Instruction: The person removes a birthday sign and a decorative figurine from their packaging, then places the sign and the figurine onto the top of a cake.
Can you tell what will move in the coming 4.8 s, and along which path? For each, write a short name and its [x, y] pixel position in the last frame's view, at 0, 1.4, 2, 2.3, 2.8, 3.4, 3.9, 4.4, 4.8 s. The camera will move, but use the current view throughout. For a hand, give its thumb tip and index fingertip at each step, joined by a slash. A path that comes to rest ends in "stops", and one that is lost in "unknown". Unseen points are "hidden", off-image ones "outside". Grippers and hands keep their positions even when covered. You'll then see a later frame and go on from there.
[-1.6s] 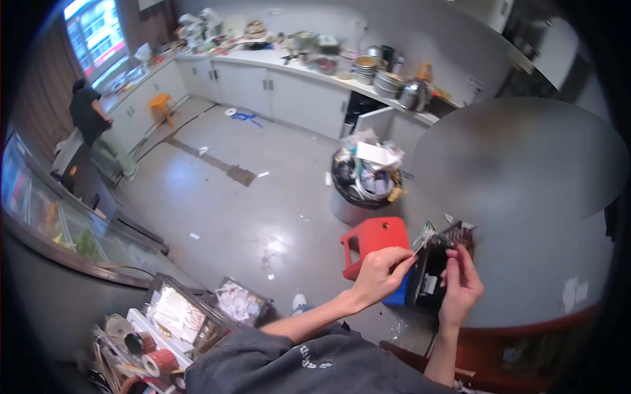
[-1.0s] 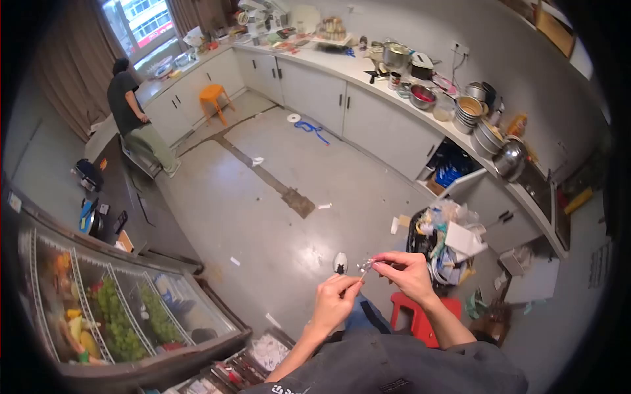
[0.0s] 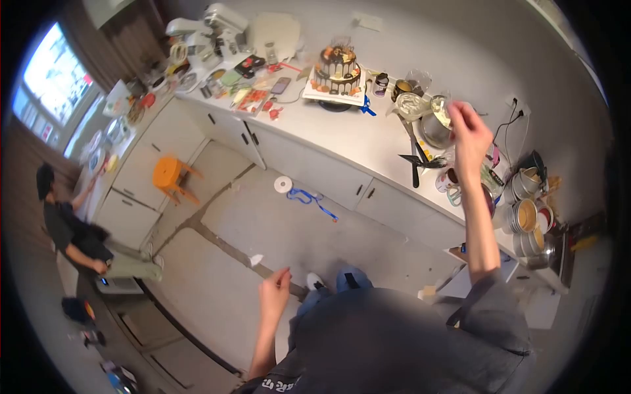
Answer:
two-tier chocolate cake on white board: [337, 74] [337, 74] [337, 74] [337, 74] [337, 77] [338, 73] [347, 74] [353, 130] [355, 143]
small decorative cake pick: [447, 103] [352, 40] hidden hidden hidden hidden hidden hidden hidden
left hand: [288, 275]/[287, 270] [271, 112]/[272, 114] [294, 104]/[292, 100] [301, 95]/[302, 95] [305, 90]/[304, 92] [308, 87]/[310, 85] [310, 92]/[312, 86] [311, 150]/[318, 140] [317, 162]/[323, 154]
right hand: [453, 108]/[452, 104] [354, 40]/[356, 41] [371, 47]/[373, 47] [377, 79]/[379, 78] [367, 93]/[367, 96] [367, 92]/[364, 96] [382, 102]/[379, 103] [390, 172]/[385, 172] [381, 181]/[379, 181]

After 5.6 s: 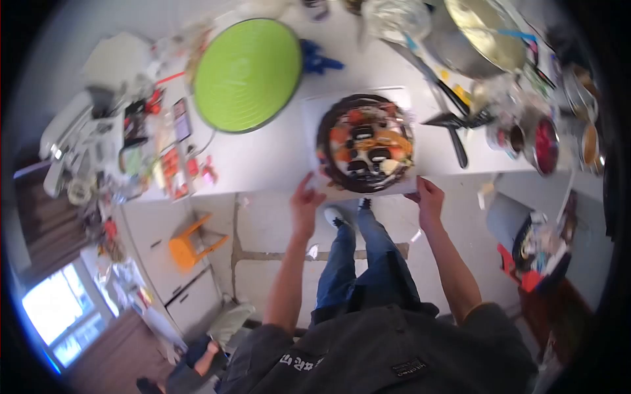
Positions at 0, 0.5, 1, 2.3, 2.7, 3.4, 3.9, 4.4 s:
two-tier chocolate cake on white board: [363, 143] [363, 157] stops
green cake turntable: [247, 75] [247, 75] [241, 76] [214, 75] stops
metal sugar shaker: [131, 189] [131, 189] [131, 189] [196, 239] [398, 252] [375, 169] [347, 79] [487, 128]
left hand: [325, 198]/[315, 173] [302, 200]/[293, 187] [231, 263]/[232, 257] [195, 257]/[182, 234] [393, 260]/[372, 174] [389, 219]/[355, 154] [365, 139]/[324, 74] [465, 186]/[456, 106]
right hand: [420, 178]/[413, 178] [415, 200]/[412, 199] [251, 104]/[251, 99] [219, 234]/[237, 207] [354, 328]/[433, 243] [362, 279]/[374, 178] [323, 133]/outside unknown

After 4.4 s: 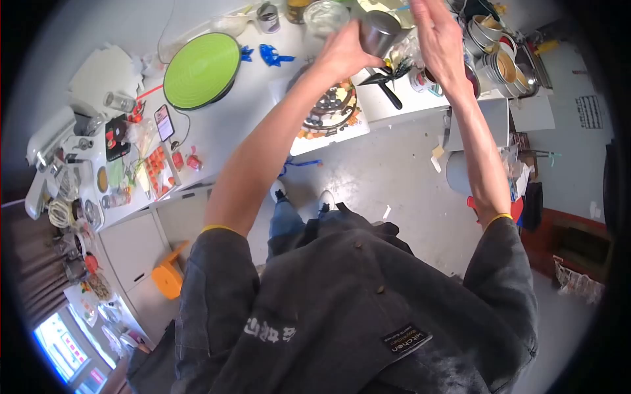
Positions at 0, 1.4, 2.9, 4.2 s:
metal sugar shaker: [378, 33] [383, 93] [303, 109] [227, 146]
left hand: [380, 63]/[361, 32] [386, 122]/[371, 89] [318, 126]/[296, 94] [233, 151]/[215, 143]
right hand: [411, 1]/outside [412, 85]/[410, 56] [315, 119]/[305, 88] [407, 191]/[403, 186]

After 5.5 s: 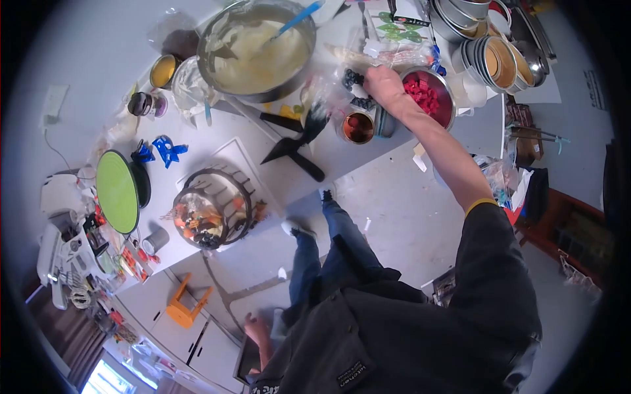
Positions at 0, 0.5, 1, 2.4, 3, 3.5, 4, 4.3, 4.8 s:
a few blueberries: hidden [359, 80] [354, 90] [227, 202] [228, 199] [230, 198] [225, 186] stops
left hand: [258, 318]/[251, 314] [267, 318]/[262, 315] [271, 319]/[267, 314] [280, 307]/[277, 301] [280, 307]/[277, 301] [282, 307]/[279, 301] stops
right hand: [369, 82]/[370, 81] [366, 76]/[361, 70] [356, 91]/[349, 86] [232, 198]/[227, 192] [234, 195]/[229, 191] [233, 196]/[230, 190] [231, 187]/[223, 178] stops

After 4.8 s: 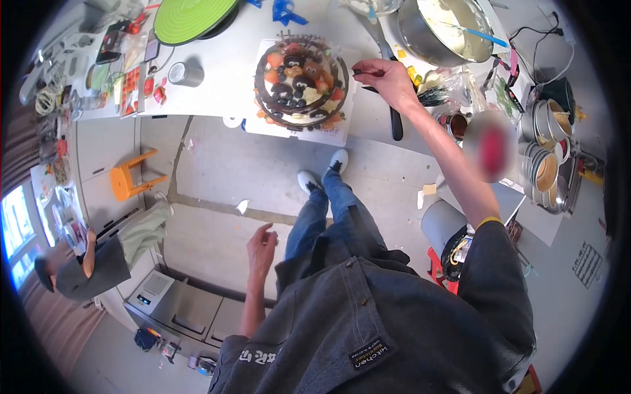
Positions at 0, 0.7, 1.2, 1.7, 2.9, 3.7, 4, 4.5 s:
a few blueberries: [359, 72] [349, 73] [351, 74] [340, 80] hidden hidden hidden hidden
left hand: [274, 234]/[272, 225] [278, 236]/[274, 228] [278, 236]/[274, 227] [281, 231]/[278, 222] [397, 286]/[405, 280] [281, 234]/[285, 227] [268, 220]/[267, 220] [319, 205]/[324, 202]
right hand: [359, 78]/[356, 68] [351, 78]/[344, 72] [351, 76]/[344, 71] [388, 82]/[383, 74] [380, 321]/[383, 313] [382, 306]/[383, 301] [384, 313]/[383, 311] [348, 344]/[350, 338]

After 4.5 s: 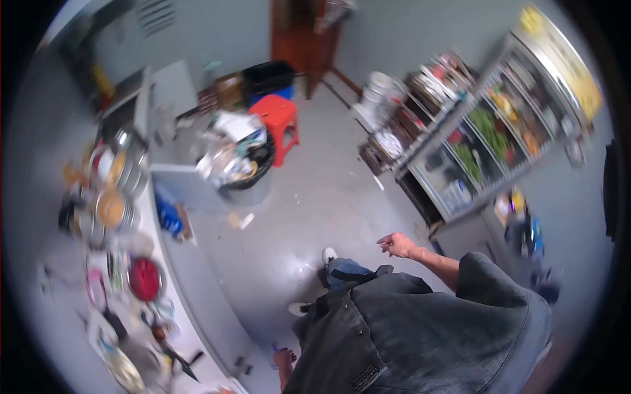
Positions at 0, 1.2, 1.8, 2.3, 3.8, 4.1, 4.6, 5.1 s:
smoky plastic drawer of flat cake signs: [426, 97] [426, 97] [426, 97] [427, 90] [433, 80] stops
smoky plastic drawer of figurines: [406, 125] hidden hidden hidden [424, 97] stops
left hand: [290, 350]/[287, 344] [433, 85]/[438, 83] [436, 85]/[438, 83] [436, 86]/[438, 84] [404, 89]/[407, 89] [411, 88]/[415, 87] [419, 91]/[424, 91] [412, 87]/[419, 90]
right hand: [382, 246]/[378, 243] [428, 107]/[425, 110] [426, 94]/[422, 94] [429, 90]/[424, 91] [417, 106]/[417, 106] [411, 109]/[412, 108] [413, 104]/[412, 102] [433, 101]/[434, 101]

